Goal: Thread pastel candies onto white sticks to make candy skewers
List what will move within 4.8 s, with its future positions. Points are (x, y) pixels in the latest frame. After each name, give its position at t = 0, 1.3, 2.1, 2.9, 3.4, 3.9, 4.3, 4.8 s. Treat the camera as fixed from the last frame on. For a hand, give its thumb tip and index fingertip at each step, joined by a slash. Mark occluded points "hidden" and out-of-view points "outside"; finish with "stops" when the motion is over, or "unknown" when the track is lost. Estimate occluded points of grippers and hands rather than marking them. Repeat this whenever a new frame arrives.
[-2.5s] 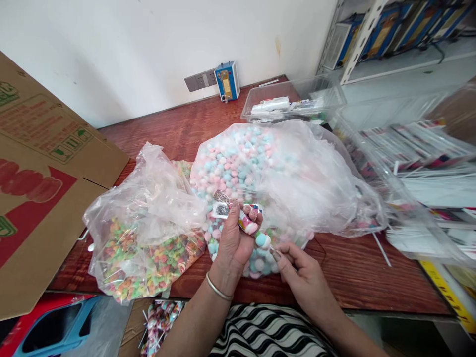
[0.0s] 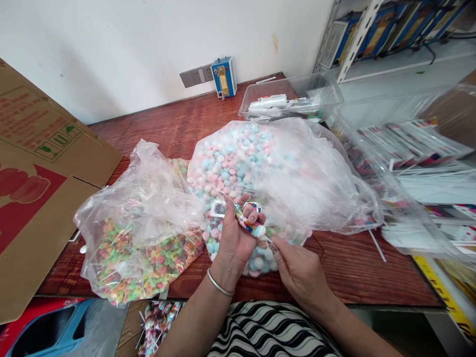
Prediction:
blue and white candy skewer in printed wrapper: (249, 223) (251, 207) (252, 200) (249, 214) (243, 225) (258, 230) (293, 253) (300, 241)
left hand: (228, 194)/(247, 197) (255, 211)/(257, 209) (263, 221)/(264, 215) (262, 234)/(259, 231) (260, 255)/(254, 252) (260, 247)/(259, 253) (266, 254)/(279, 258) (274, 252)/(286, 246)
right hand: (273, 249)/(266, 244) (271, 234)/(263, 239) (269, 220)/(269, 231) (271, 244)/(268, 248) (301, 273)/(295, 276) (344, 259)/(340, 261) (322, 263)/(320, 273) (283, 256)/(284, 268)

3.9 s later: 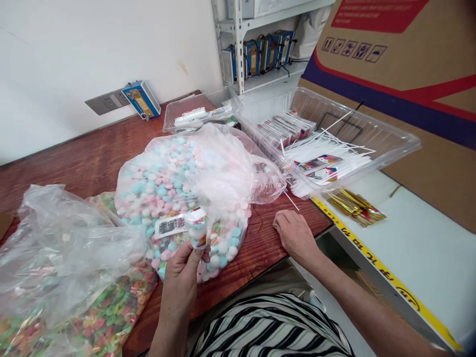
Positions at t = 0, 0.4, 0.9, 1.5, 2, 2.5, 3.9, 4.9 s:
blue and white candy skewer in printed wrapper: (198, 231) (235, 236) (234, 223) (218, 214) (214, 214) (224, 296) (191, 335) hidden
left hand: (202, 245)/(206, 252) (213, 249)/(226, 247) (217, 243)/(225, 233) (218, 232)/(222, 232) (213, 234)/(218, 234) (213, 254)/(216, 261) (187, 334)/(195, 307) outside
right hand: (276, 222)/(275, 225) (249, 232)/(253, 241) (223, 243)/(230, 253) (223, 229)/(225, 236) (219, 233)/(218, 239) (214, 262)/(223, 263) unknown

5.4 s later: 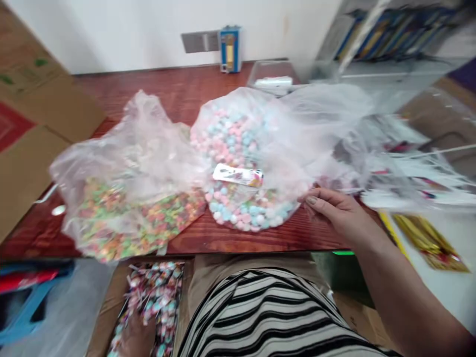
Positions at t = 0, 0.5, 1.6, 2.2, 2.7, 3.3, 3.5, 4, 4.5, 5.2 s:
small stack of printed candy wrappers: (238, 176) (238, 176) (238, 176) (238, 176) (238, 176) (250, 182) (248, 181) (271, 191) (459, 146) (416, 173)
plastic bag of pastel candies: (253, 157) (253, 157) (253, 157) (253, 157) (253, 157) (261, 164) (264, 160) (296, 120) (284, 139) (274, 157)
plastic bag of colorful ring candies: (130, 188) (130, 188) (130, 188) (124, 184) (109, 160) (142, 154) stops
right hand: (302, 203)/(297, 207) (301, 242)/(300, 243) (251, 183)/(248, 179) (203, 178)/(197, 161) (198, 196)/(176, 179) (334, 150)/(325, 147) (332, 144)/(330, 132) (310, 180)/(301, 171) outside (281, 173)/(287, 147)

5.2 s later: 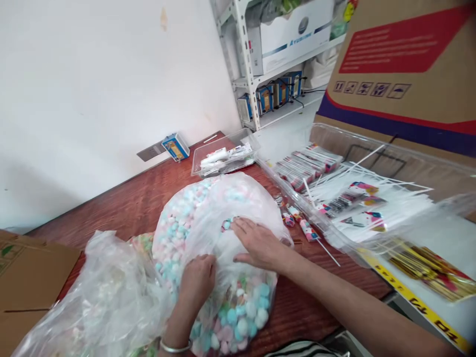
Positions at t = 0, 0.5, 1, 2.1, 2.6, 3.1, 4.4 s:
plastic bag of pastel candies: (219, 253) (209, 251) (220, 255) (217, 267) (213, 256) (214, 261) (219, 266)
left hand: (208, 268)/(213, 271) (221, 283)/(228, 274) (188, 296)/(190, 288) (182, 244)/(185, 240) (173, 249)/(179, 242) (263, 330)/(251, 272) outside
right hand: (237, 259)/(231, 230) (229, 325)/(229, 323) (267, 265)/(271, 268) (225, 214)/(223, 208) (219, 209)/(218, 203) unknown

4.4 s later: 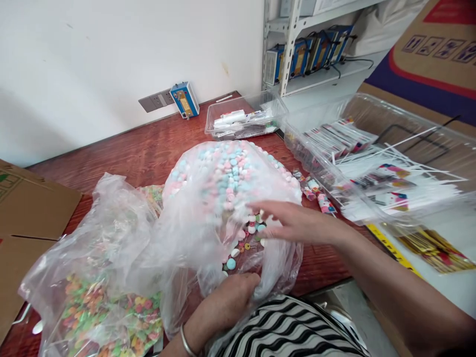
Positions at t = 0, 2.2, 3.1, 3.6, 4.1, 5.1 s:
plastic bag of pastel candies: (232, 223) (248, 206) stops
bunch of white sticks: hidden hidden outside (252, 252) (239, 248) (239, 248)
pink candy skewer in printed wrapper: (324, 203) (324, 203) (324, 203) (324, 203) (324, 203) (269, 199)
right hand: (259, 231)/(246, 208) (346, 165)/(343, 159) outside/(454, 73) (250, 254)/(244, 250) (340, 226)/(342, 229) (293, 240)/(284, 239)

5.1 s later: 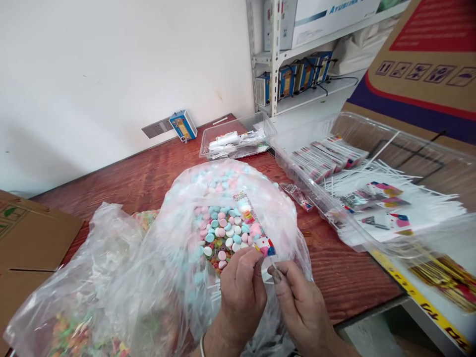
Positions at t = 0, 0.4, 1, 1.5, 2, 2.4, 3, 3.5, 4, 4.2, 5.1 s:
pink candy skewer in printed wrapper: (255, 228) (253, 238) (240, 247) (248, 249) (242, 247) (247, 231) (259, 231) (259, 231) (263, 228) (265, 226) (233, 239)
left hand: (255, 262)/(264, 257) (262, 270)/(275, 268) (232, 233)/(239, 225) (250, 242)/(260, 248) (237, 233)/(244, 233) (260, 247)/(260, 236) (263, 250)/(261, 236) (263, 251)/(256, 248) (258, 251)/(254, 251) (261, 251)/(257, 247) (244, 233)/(243, 225)
right hand: (278, 277)/(269, 275) (279, 269)/(277, 284) (266, 271)/(260, 273) (256, 261)/(249, 259) (256, 272)/(247, 268) (262, 258)/(253, 266) (267, 253)/(264, 252) (267, 254)/(261, 252) (263, 257)/(258, 262) (267, 253)/(261, 255) unknown

